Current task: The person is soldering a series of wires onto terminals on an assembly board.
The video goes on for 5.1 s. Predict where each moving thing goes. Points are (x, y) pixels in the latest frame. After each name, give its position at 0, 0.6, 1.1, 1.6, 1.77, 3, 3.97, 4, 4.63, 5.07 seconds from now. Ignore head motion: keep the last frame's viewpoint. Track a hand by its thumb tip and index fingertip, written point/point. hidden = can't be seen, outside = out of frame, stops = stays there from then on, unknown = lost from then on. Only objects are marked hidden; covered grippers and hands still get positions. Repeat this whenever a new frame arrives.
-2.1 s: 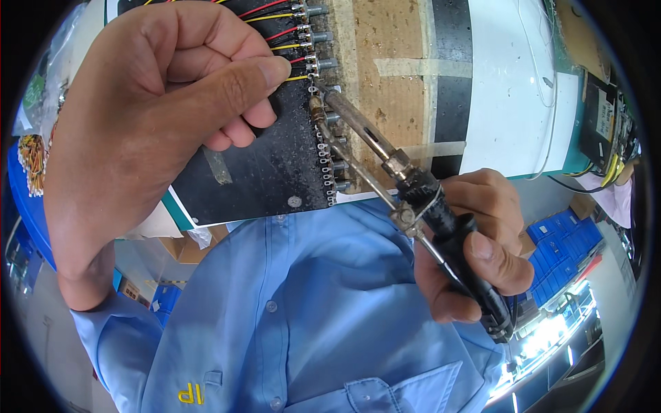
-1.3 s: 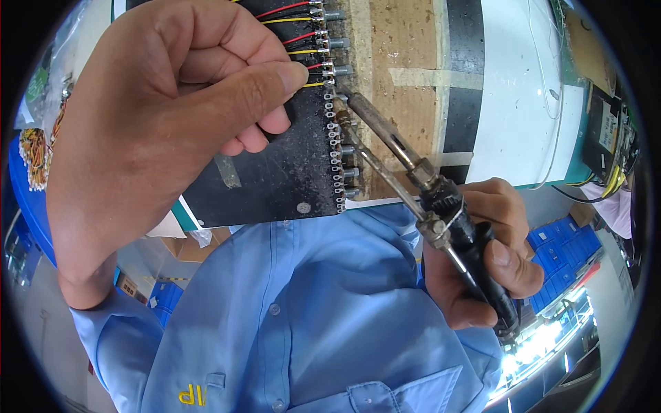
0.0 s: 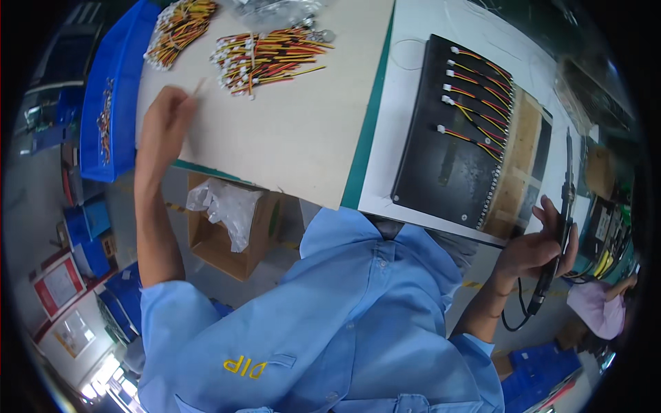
black soldering iron with solder feeder: (567, 212) (541, 205) (537, 202) (504, 200) (512, 215) (518, 242) (513, 237) stops
red, yellow and black wire harness: (194, 93) (489, 220) (497, 205) (483, 208) (473, 199) (481, 166) (478, 166) (478, 166) (477, 165) (473, 164)
left hand: (195, 100)/(192, 103) (481, 216)/(478, 216) (492, 204)/(485, 205) (478, 198)/(474, 205) (472, 190)/(469, 195) (481, 159)/(467, 163) (479, 157)/(464, 162) (479, 157)/(464, 162) (477, 156)/(462, 159) (469, 152)/(455, 155)
right hand: (557, 251)/(575, 225) (493, 225)/(545, 208) (498, 218)/(541, 203) (482, 233)/(500, 235) (484, 228)/(502, 231) (516, 322)/(544, 263) (521, 316)/(540, 255) (521, 315)/(541, 256) (521, 312)/(534, 256) (520, 314)/(535, 258)

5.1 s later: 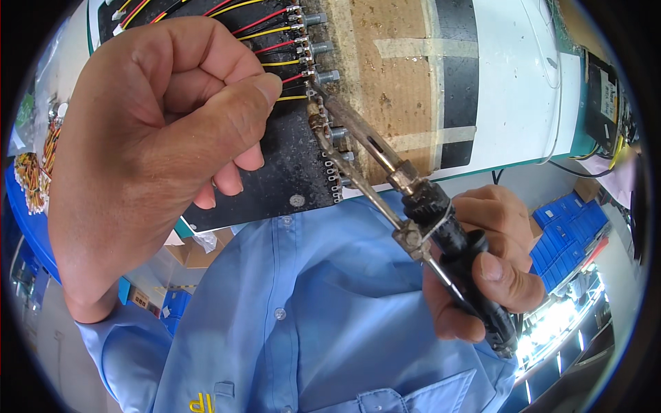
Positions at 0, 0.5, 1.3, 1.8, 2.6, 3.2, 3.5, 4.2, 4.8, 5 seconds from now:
black soldering iron with solder feeder: (427, 204) (428, 204) (427, 210) (424, 210) (427, 217) (424, 235) (409, 243) (408, 235) (432, 209) (432, 206)
left hand: (255, 81)/(234, 106) (277, 70)/(253, 96) (281, 81)/(266, 107) (279, 75)/(264, 100) (291, 70)/(270, 98) (294, 71)/(272, 100) (302, 69)/(277, 99) unknown
right hand: (451, 361)/(487, 266) (455, 361)/(492, 259) (455, 363)/(484, 265) (448, 363)/(481, 270) (448, 365)/(481, 274) (449, 370)/(482, 289) (441, 369)/(466, 293) (437, 360)/(466, 287) (460, 352)/(496, 260) (461, 353)/(495, 258)

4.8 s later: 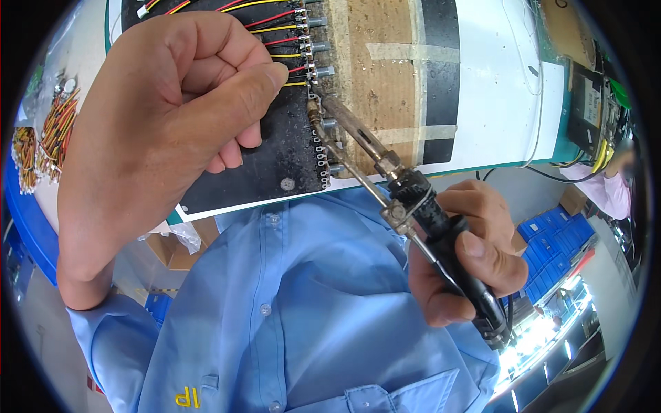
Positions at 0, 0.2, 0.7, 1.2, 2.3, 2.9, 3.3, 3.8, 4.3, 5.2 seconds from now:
black soldering iron with solder feeder: (412, 192) (412, 189) (415, 188) (427, 193) (523, 110) (557, 137) (406, 175) (415, 171) (389, 159) (460, 140)
red, yellow and black wire harness: (289, 78) (289, 77) (292, 77) (293, 77) (218, 100) stops
red, yellow and black wire harness: hidden hidden hidden hidden hidden (68, 110) (297, 228) (294, 221) (294, 221) (289, 112)
left hand: (288, 65)/(261, 96) (305, 64)/(276, 92) (298, 58)/(276, 82) (290, 71)/(269, 96) (62, 148)/(44, 136) (60, 122)/(74, 107) (287, 242)/(288, 223) (270, 214)/(280, 215) (274, 234)/(273, 218) (280, 122)/(270, 119)
right hand: (446, 335)/(476, 236) (448, 336)/(475, 234) (448, 336)/(475, 233) (464, 333)/(489, 244) (546, 208)/(550, 122) (537, 259)/(574, 157) (308, 222)/(400, 212) (325, 226)/(416, 204) (319, 219)/(392, 192) (371, 227)/(447, 165)

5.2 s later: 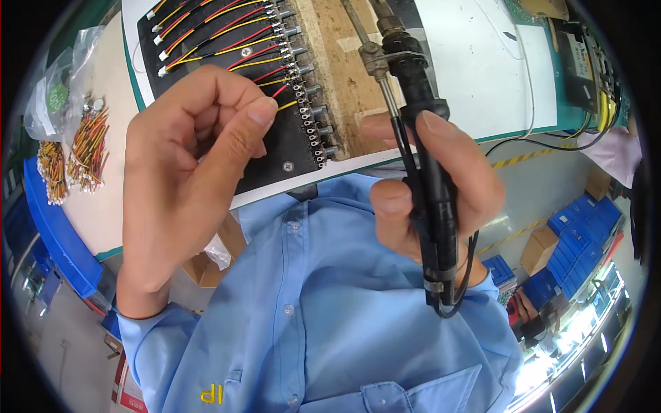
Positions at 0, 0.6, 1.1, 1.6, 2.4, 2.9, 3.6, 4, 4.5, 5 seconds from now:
black soldering iron with solder feeder: (418, 93) (363, 84) (350, 96) (410, 172) (391, 173) (395, 173) (407, 186) (398, 184) (464, 207) (458, 170)
red, yellow and black wire harness: (278, 102) (311, 134) (296, 143) (285, 100) (286, 103) (287, 103) (288, 104) (287, 102) (284, 100) (279, 96)
left hand: (269, 109)/(265, 111) (300, 145)/(286, 143) (282, 139)/(280, 149) (275, 101)/(261, 115) (279, 95)/(267, 109) unknown
right hand: (357, 189)/(412, 117) (322, 167)/(361, 100) (323, 165)/(385, 98) (431, 321)/(462, 210) (430, 318)/(439, 201) (440, 322)/(451, 203) (450, 329)/(456, 213) (440, 329)/(448, 211) (471, 341)/(513, 245) (489, 259)/(501, 180)

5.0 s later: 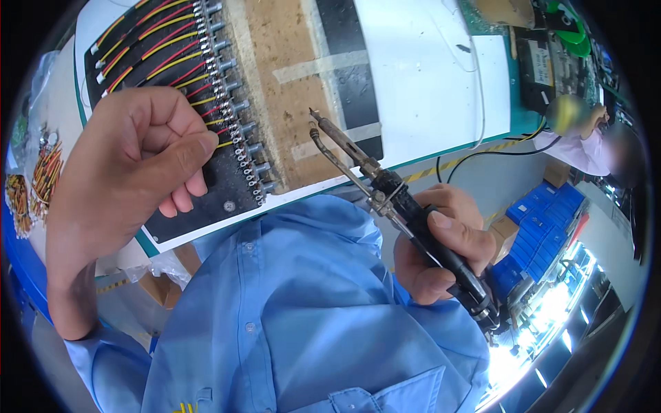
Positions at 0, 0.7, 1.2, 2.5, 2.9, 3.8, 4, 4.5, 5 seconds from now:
black soldering iron with solder feeder: (398, 201) (540, 75) (341, 222) (354, 221) (338, 220) (353, 242) (342, 224) (340, 227) (321, 231)
left hand: (210, 138)/(198, 154) (221, 130)/(207, 150) (215, 139)/(203, 158) (209, 137)/(196, 158) (218, 133)/(205, 156) (217, 133)/(209, 154) (214, 139)/(206, 160) (224, 128)/(211, 147) (193, 149)/(183, 167)
right hand: (433, 283)/(442, 210) (531, 62)/(543, 58) (390, 350)/(385, 255) (409, 347)/(402, 250) (386, 348)/(386, 254) (407, 360)/(391, 273) (395, 352)/(381, 263) (392, 359)/(375, 264) (380, 352)/(364, 262)

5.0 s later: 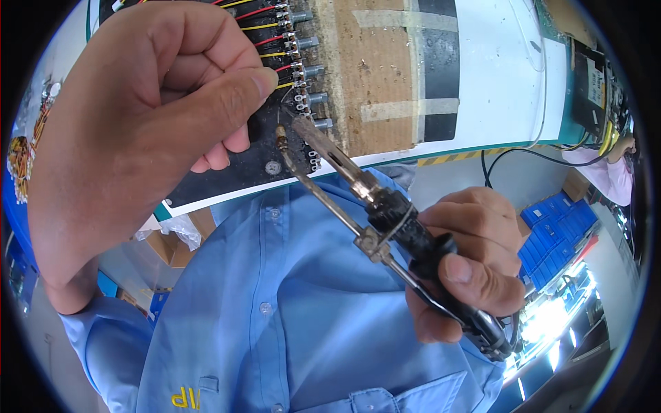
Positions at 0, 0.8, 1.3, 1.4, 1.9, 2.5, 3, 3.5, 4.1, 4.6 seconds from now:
black soldering iron with solder feeder: (391, 213) (414, 193) (413, 192) (412, 192) (414, 205) (416, 194) (432, 195) (481, 144) (526, 128) (501, 140)
red, yellow and black wire harness: (278, 78) (282, 78) (281, 78) (280, 79) (281, 80) (279, 80) (277, 81) (270, 81) (210, 103) (210, 103)
left hand: (230, 90)/(213, 112) (279, 73)/(255, 98) (267, 73)/(245, 97) (259, 79)/(238, 102) (262, 80)/(241, 102) (276, 67)/(254, 97) (278, 64)/(255, 88) (248, 84)/(232, 106) (35, 158)/(27, 146) (67, 164)/(62, 161)
right hand: (434, 359)/(445, 261) (445, 353)/(475, 249) (448, 353)/(472, 248) (449, 355)/(473, 250) (450, 360)/(475, 261) (454, 355)/(476, 248) (471, 348)/(502, 248) (512, 314)/(544, 210) (530, 258)/(555, 158) (499, 311)/(552, 187)

